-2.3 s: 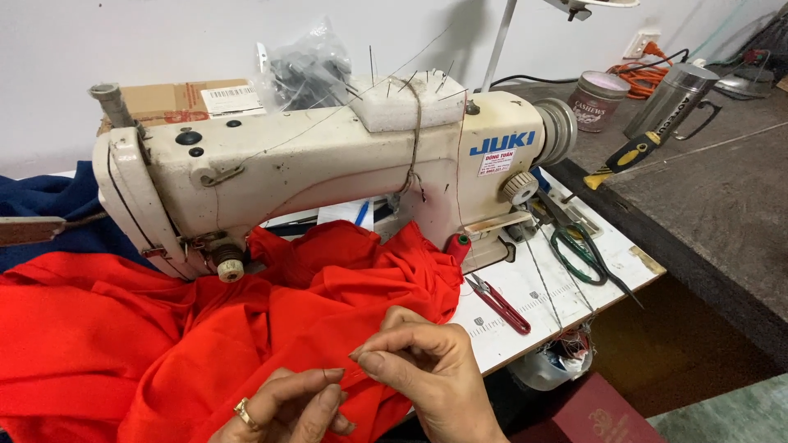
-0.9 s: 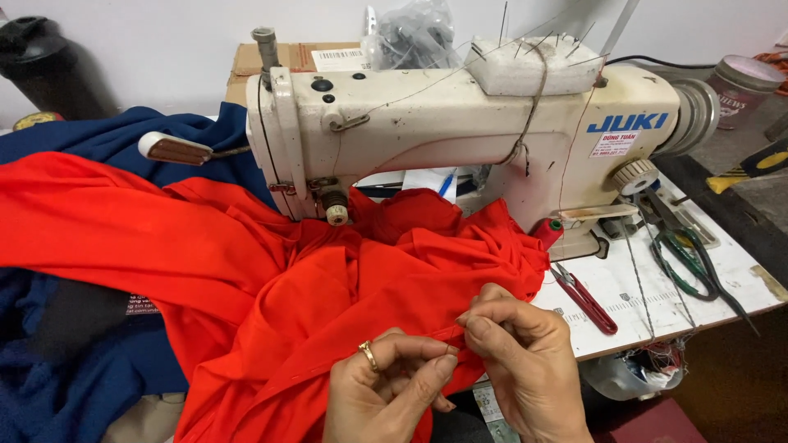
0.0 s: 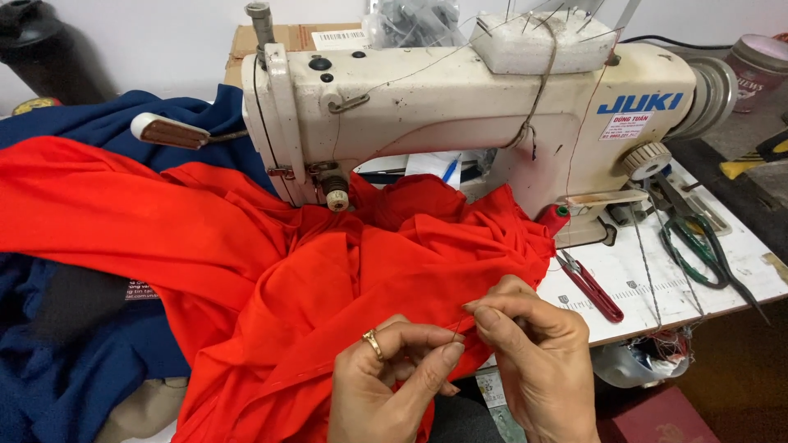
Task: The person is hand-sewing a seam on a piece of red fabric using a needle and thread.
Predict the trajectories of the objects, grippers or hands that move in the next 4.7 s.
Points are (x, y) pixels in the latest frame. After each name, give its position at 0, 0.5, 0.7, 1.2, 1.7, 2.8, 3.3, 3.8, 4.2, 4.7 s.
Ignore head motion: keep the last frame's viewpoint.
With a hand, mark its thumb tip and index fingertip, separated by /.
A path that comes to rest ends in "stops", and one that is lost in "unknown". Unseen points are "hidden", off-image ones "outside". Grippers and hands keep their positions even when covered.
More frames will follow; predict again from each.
right hand: (478, 316)/(472, 305) (478, 318)/(471, 317) (480, 317)/(470, 320) (481, 321)/(471, 318) (482, 323)/(472, 320) (484, 321)/(474, 320) (484, 324)/(475, 318) (478, 324)/(470, 322) stops

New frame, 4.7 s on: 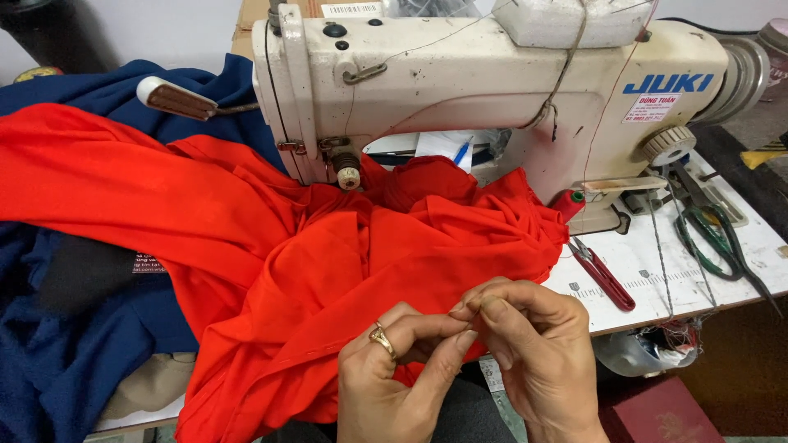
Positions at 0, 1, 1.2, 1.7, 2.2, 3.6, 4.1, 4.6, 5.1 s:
hand sewing needle: hidden hidden hidden (457, 317) (459, 314) (487, 279) (484, 270) (469, 301) (438, 323)
red thread strand: hidden hidden hidden (454, 321) (451, 317) (462, 284) hidden hidden hidden
left hand: (470, 337)/(467, 331) (461, 340)/(451, 300) (465, 335)/(448, 298) (454, 329)/(456, 322) (466, 341)/(449, 308) (437, 293)/(438, 302) (453, 362)/(446, 327) (407, 305)/(401, 285) (388, 304)/(392, 284)
right hand: (487, 308)/(479, 305) (464, 312)/(472, 308) (462, 307)/(467, 305) (463, 315)/(464, 311) (467, 317)/(467, 316) (492, 281)/(498, 277) (492, 278)/(496, 269) (478, 312)/(477, 295) (453, 329)/(451, 325)

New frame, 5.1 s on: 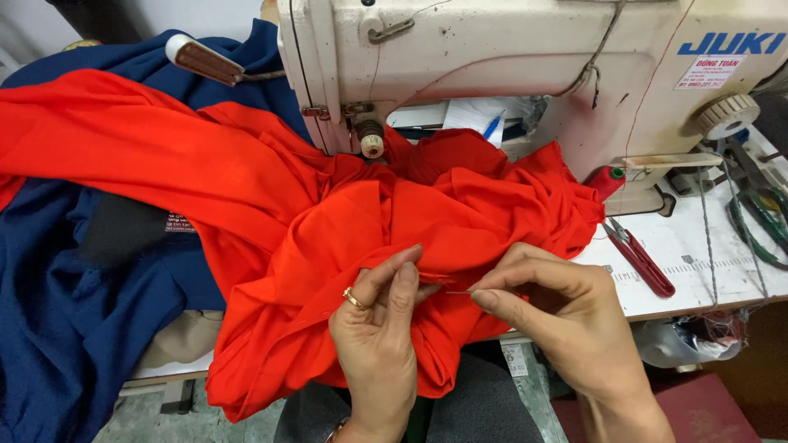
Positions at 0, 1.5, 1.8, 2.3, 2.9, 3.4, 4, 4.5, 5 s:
left hand: (410, 272)/(415, 253) (452, 300)/(429, 256) (452, 301)/(427, 256) (451, 302)/(428, 257) (446, 301)/(430, 259) (441, 298)/(428, 260) (449, 302)/(435, 256) stops

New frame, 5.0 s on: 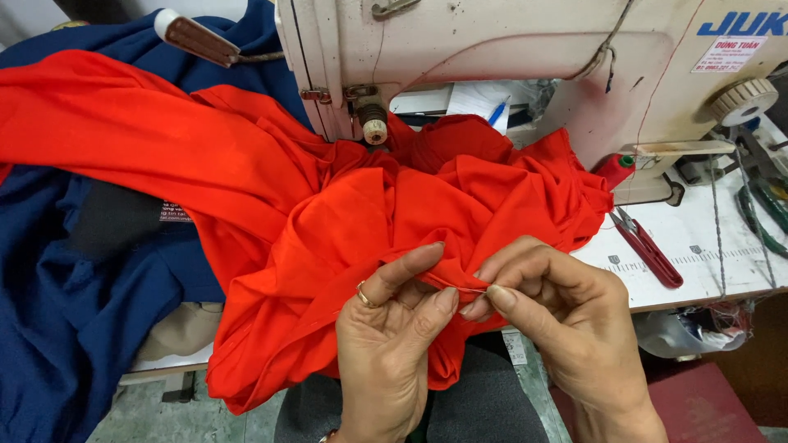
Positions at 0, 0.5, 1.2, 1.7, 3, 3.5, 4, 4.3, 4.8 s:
left hand: (453, 298)/(439, 249) (453, 299)/(438, 250) (453, 300)/(437, 250) (458, 304)/(446, 254) (462, 307)/(451, 262) (466, 307)/(449, 264) (465, 306)/(442, 265) (464, 306)/(439, 262) (463, 304)/(429, 254)

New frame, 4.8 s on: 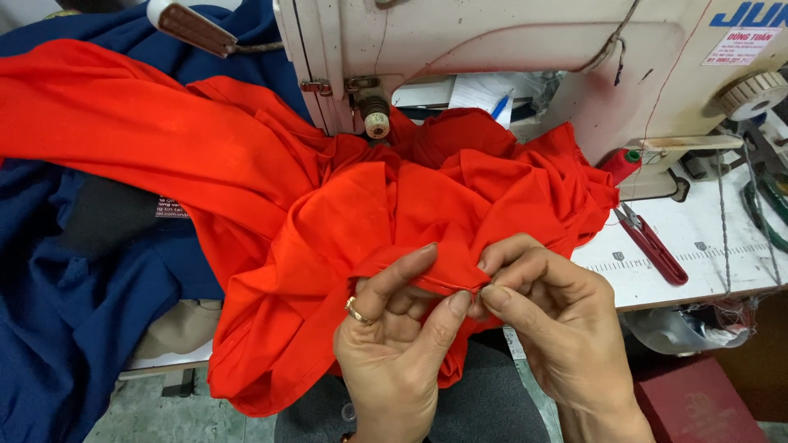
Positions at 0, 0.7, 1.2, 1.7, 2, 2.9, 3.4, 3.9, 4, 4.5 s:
hand sewing needle: (477, 292) (480, 294) (482, 293) (484, 294) (487, 296) (487, 299) stops
left hand: (468, 304)/(433, 252) (444, 296)/(429, 260) (445, 295)/(430, 256) (461, 306)/(434, 254) (461, 307)/(438, 254) (456, 304)/(435, 259) (458, 305)/(436, 260) (462, 313)/(446, 260) stops
right hand: (489, 295)/(491, 295) (492, 301)/(509, 303) (492, 301)/(511, 306) (494, 298)/(518, 303) (498, 298)/(518, 302) (497, 302)/(519, 307) (496, 302)/(521, 307) (501, 302)/(525, 307) (501, 304)/(527, 310) (500, 307)/(531, 314)

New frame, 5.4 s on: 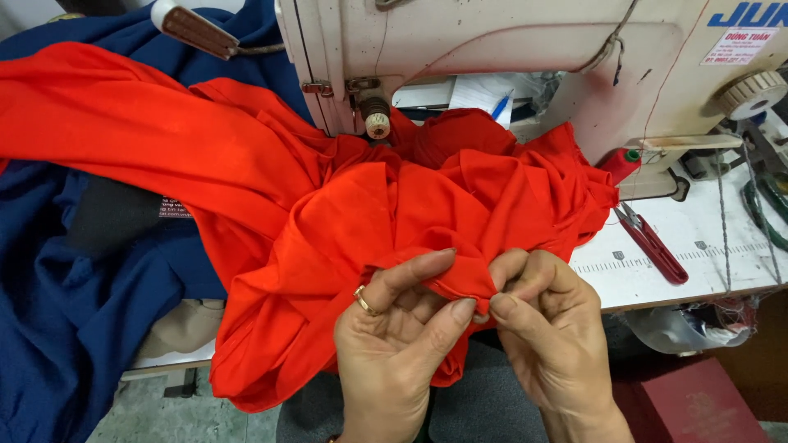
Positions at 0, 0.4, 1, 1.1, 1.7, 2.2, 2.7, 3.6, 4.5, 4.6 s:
left hand: (470, 311)/(447, 259) (464, 307)/(435, 255) (449, 300)/(430, 259) (449, 299)/(430, 258) (456, 305)/(432, 258) (456, 305)/(433, 257) (456, 306)/(432, 258) (459, 309)/(446, 256) (465, 312)/(444, 268) (465, 314)/(444, 270)

